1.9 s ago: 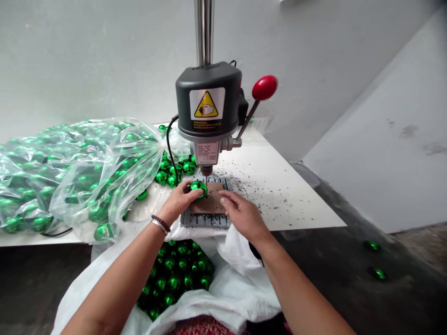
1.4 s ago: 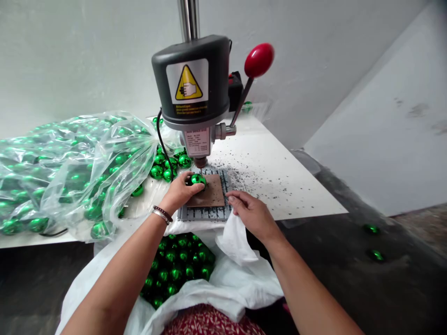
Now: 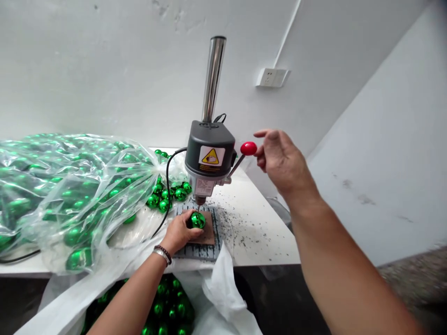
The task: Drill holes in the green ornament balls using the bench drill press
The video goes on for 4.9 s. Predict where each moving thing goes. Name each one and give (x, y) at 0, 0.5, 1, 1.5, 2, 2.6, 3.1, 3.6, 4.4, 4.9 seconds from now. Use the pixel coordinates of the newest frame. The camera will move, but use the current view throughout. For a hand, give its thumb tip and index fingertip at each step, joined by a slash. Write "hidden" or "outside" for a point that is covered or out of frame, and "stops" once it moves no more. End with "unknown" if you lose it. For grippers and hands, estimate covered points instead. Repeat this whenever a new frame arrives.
green ornament ball: (198, 221) (197, 221) (197, 220) (197, 220) (198, 221) (186, 246) hidden hidden hidden hidden
green ornament ball: (164, 206) (164, 206) (164, 206) (164, 206) (164, 206) (164, 206) (167, 206) (161, 217) (187, 218) (193, 217)
drill press lever with red knob: (249, 148) (259, 160) (255, 186) (253, 198) (250, 208) (259, 166) (260, 164) (257, 155) (255, 144) (255, 142)
left hand: (201, 231)/(199, 214) (202, 232)/(200, 216) (202, 232)/(198, 213) (202, 232)/(198, 213) (202, 232)/(198, 213) (186, 258)/(189, 229) (163, 214)/(169, 200) (160, 218)/(165, 207) (192, 222)/(187, 211) (197, 225)/(195, 210)
right hand: (267, 131)/(250, 140) (245, 147)/(245, 160) (245, 177)/(247, 185) (244, 192)/(243, 195) (241, 205)/(240, 208) (251, 150)/(250, 158) (251, 154)/(251, 164) (252, 144)/(248, 153) (246, 138)/(253, 147) (249, 137)/(248, 142)

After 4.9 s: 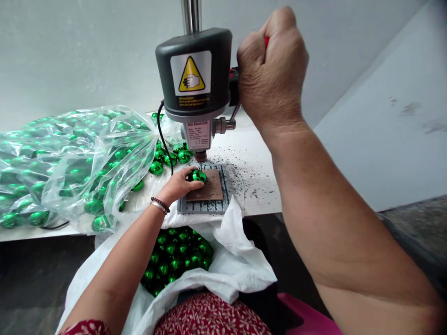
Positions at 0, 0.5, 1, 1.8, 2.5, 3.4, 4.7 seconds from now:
green ornament ball: (198, 177) (203, 179) (204, 180) (204, 180) (204, 179) (189, 199) hidden
drill press lever with red knob: (266, 45) (268, 48) (272, 93) (266, 136) (258, 160) (275, 78) (276, 83)
left hand: (203, 184)/(200, 170) (209, 188)/(204, 172) (209, 189)/(205, 172) (209, 190)/(203, 171) (209, 190)/(205, 174) (192, 212)/(191, 189) (165, 169)/(157, 163)
right hand: (256, 35)/(255, 46) (254, 38)/(265, 47) (257, 83)/(260, 95) (249, 127)/(253, 131) (245, 151)/(246, 152) (261, 73)/(261, 89) (258, 76)/(256, 86)

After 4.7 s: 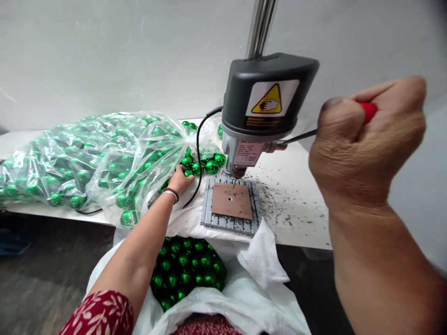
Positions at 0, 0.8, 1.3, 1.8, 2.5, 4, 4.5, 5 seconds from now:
green ornament ball: (186, 169) (221, 189) (231, 194) (234, 194) (232, 194) (206, 227) hidden hidden
green ornament ball: hidden hidden hidden hidden hidden hidden (165, 185) (205, 195)
drill press lever with red knob: (365, 112) (365, 111) (362, 118) (364, 118) (349, 155) (360, 109) (357, 120) (359, 126)
left hand: (192, 176)/(183, 168) (228, 194)/(221, 182) (235, 205)/(229, 183) (240, 202)/(232, 186) (239, 203)/(230, 186) (209, 227)/(207, 206) (170, 192)/(167, 179) (208, 197)/(207, 189)
right hand: (340, 102)/(333, 112) (334, 102)/(350, 112) (341, 104)/(346, 118) (338, 106)/(346, 117) (328, 145)/(333, 152) (330, 106)/(329, 111) (331, 111)/(331, 121) (335, 113)/(339, 124)

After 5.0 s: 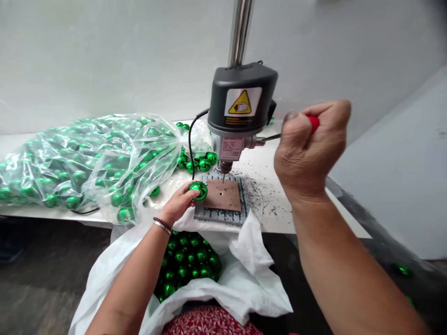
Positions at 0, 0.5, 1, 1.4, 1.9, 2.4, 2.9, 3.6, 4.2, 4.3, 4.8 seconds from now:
green ornament ball: (198, 191) (210, 187) (219, 188) (223, 189) (223, 189) (223, 189) (223, 189) (179, 282) hidden hidden hidden
green ornament ball: (154, 193) (154, 193) (154, 193) (154, 193) (154, 193) (154, 193) (154, 193) (153, 190) (177, 183) (182, 184) (212, 185)
drill press lever with red knob: (312, 123) (312, 123) (313, 125) (313, 129) (305, 152) (292, 172) (301, 160) (315, 117) (314, 123) stops
left hand: (200, 191)/(200, 184) (216, 192)/(211, 180) (226, 198)/(222, 180) (229, 199)/(224, 179) (228, 199)/(223, 180) (228, 199)/(224, 181) (228, 199)/(225, 183) (157, 193)/(159, 186) (176, 182)/(178, 176) (179, 180)/(182, 178) (218, 187)/(215, 179)
right hand: (294, 113)/(298, 122) (298, 111)/(302, 123) (298, 112)/(303, 124) (298, 117)/(301, 128) (289, 146)/(293, 151) (280, 165)/(279, 167) (290, 150)/(284, 154) (298, 111)/(293, 120) (300, 112)/(293, 122) (299, 113)/(293, 123) (298, 111)/(303, 123)

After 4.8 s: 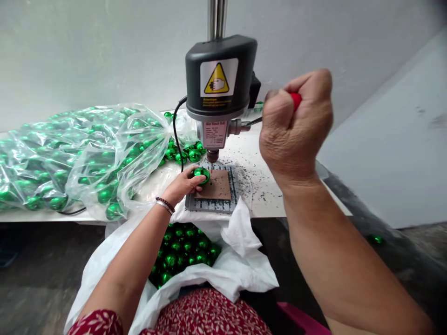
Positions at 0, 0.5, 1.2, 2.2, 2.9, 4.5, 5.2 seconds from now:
green ornament ball: (200, 176) (207, 176) (212, 178) (212, 178) (211, 179) hidden hidden
green ornament ball: hidden hidden hidden hidden hidden (142, 191) (151, 184)
drill press lever with red knob: (294, 100) (290, 48) (294, 60) (281, 143) (270, 164) (297, 80) (295, 81)
left hand: (206, 177)/(204, 169) (212, 179)/(208, 169) (217, 186)/(213, 171) (218, 187)/(211, 170) (217, 188)/(213, 172) (80, 190)/(57, 186) (158, 188)/(154, 178)
right hand: (278, 87)/(283, 100) (274, 40)/(285, 54) (275, 54)/(290, 61) (267, 135)/(269, 139) (259, 151)/(262, 152) (272, 77)/(274, 79) (277, 74)/(278, 85)

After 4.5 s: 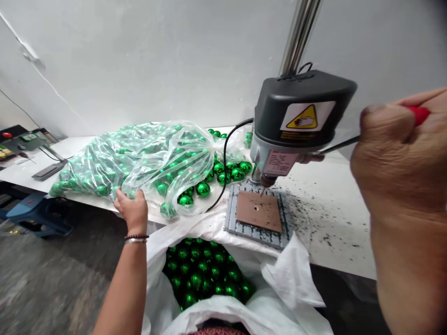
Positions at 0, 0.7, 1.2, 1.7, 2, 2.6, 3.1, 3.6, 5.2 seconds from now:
green ornament ball: (185, 200) (195, 196) (235, 202) (249, 198) (253, 198) (258, 202) (260, 202) (260, 203) (219, 249)
drill press lever with red knob: (415, 115) (418, 119) (417, 117) (405, 81) (403, 82) (406, 83) (416, 94) (406, 166) hidden
left hand: (140, 189)/(126, 183) (201, 201)/(197, 190) (243, 203)/(234, 194) (259, 201)/(247, 191) (262, 206)/(251, 189) (266, 211)/(257, 194) (268, 212)/(258, 193) (268, 212)/(258, 194) (220, 219)/(219, 207)
right hand: (373, 110)/(374, 111) (387, 110)/(388, 121) (376, 108)/(400, 114) (379, 75)/(399, 89) (380, 75)/(400, 86) (378, 76)/(400, 90) (382, 89)/(403, 102) (378, 156)/(384, 161) unknown

